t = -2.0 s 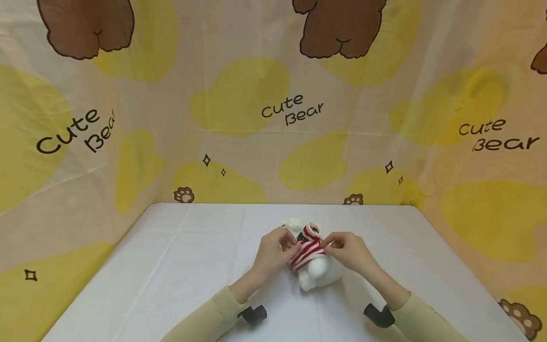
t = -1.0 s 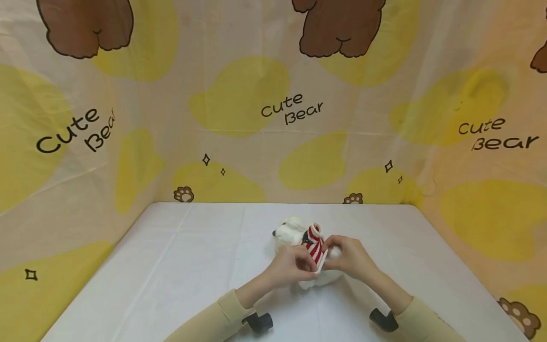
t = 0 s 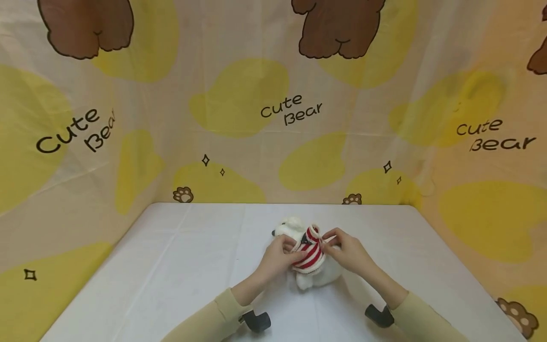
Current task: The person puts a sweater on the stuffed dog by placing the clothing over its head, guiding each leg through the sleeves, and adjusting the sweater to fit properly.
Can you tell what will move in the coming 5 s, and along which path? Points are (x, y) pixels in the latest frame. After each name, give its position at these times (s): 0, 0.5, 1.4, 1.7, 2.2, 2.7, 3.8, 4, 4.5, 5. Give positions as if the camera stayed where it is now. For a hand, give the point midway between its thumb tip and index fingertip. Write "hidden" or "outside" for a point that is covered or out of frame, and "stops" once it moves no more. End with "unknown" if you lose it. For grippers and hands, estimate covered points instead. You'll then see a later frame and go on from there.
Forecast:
left hand: (299, 251) (297, 249) (303, 257) (305, 257) (307, 254) (308, 256) (314, 261) (312, 261) (306, 274) (298, 279)
right hand: (321, 243) (324, 244) (317, 231) (318, 238) (320, 243) (320, 248) (321, 247) (322, 245) (318, 246) (318, 247)

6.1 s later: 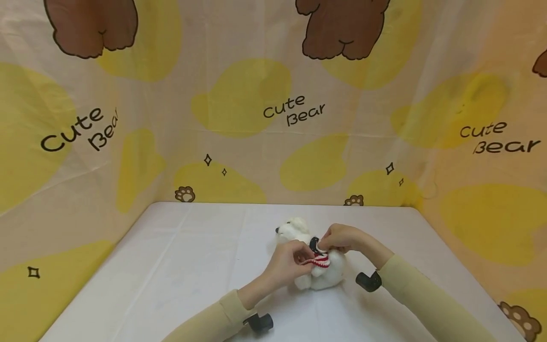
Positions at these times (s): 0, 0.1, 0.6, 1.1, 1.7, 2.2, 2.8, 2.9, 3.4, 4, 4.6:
left hand: (310, 264) (310, 265) (304, 277) (298, 280) (294, 278) (302, 267) (302, 250) (299, 251) (293, 254) (312, 254) (316, 260)

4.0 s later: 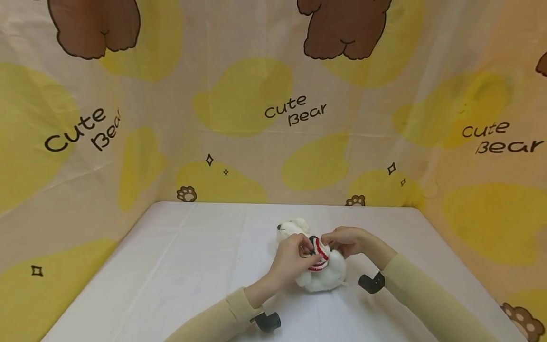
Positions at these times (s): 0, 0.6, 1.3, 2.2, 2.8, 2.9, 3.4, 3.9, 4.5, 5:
red and white striped sweater: (318, 255) (320, 255) (318, 254) (316, 254) (308, 253) (307, 253) (304, 250) (302, 251) (295, 251) (296, 250)
left hand: (313, 254) (317, 260) (311, 263) (303, 268) (292, 262) (290, 262) (286, 259) (296, 246) (286, 241) (291, 254)
right hand: (320, 249) (320, 248) (321, 250) (321, 249) (321, 250) (321, 250) (321, 250) (319, 247) (313, 240) (308, 239)

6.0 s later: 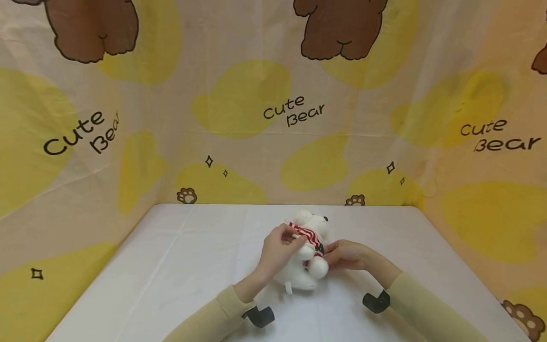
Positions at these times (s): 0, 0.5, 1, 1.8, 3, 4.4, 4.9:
red and white striped sweater: (309, 240) (316, 245) (309, 241) (313, 251) stops
left hand: (298, 237) (313, 253) (291, 239) (293, 251) (296, 239) (302, 242) (303, 247)
right hand: (316, 260) (320, 260) (318, 242) (328, 270) (320, 246) (327, 261) (324, 257)

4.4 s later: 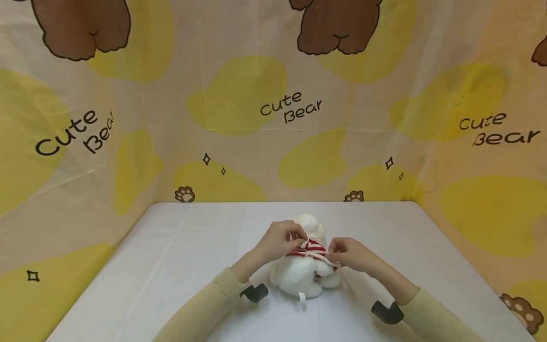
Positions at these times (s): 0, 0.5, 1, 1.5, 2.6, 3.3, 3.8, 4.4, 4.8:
left hand: (301, 240) (302, 244) (303, 248) (305, 251) (303, 246) (305, 248) (303, 251) (296, 242) (291, 240)
right hand: (326, 259) (323, 255) (322, 252) (322, 249) (324, 263) (318, 258) (316, 259) (319, 268) (317, 268)

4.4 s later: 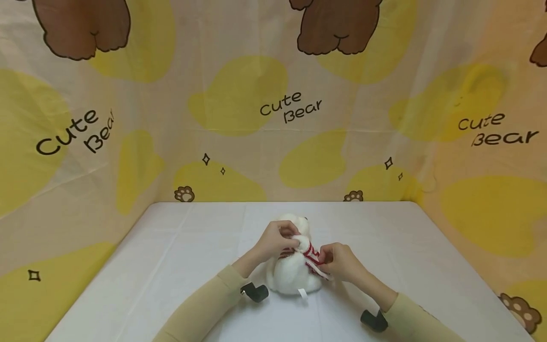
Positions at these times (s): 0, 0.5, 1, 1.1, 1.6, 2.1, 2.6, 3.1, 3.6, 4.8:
white stuffed dog: (296, 258) (295, 259) (294, 259) (294, 259) (295, 258) (296, 258) (298, 254) (306, 226) (304, 239) (304, 248)
red and white striped sweater: (310, 256) (308, 256) (306, 256) (304, 257) (306, 258) (307, 259) (309, 260) (307, 242) (302, 258) (316, 262)
left hand: (296, 241) (291, 240) (291, 237) (293, 236) (296, 235) (288, 234) (291, 236) (294, 230) (288, 242) (300, 227)
right hand: (318, 267) (316, 267) (310, 265) (307, 262) (311, 267) (320, 247) (308, 251) (314, 232) (313, 244) (301, 227)

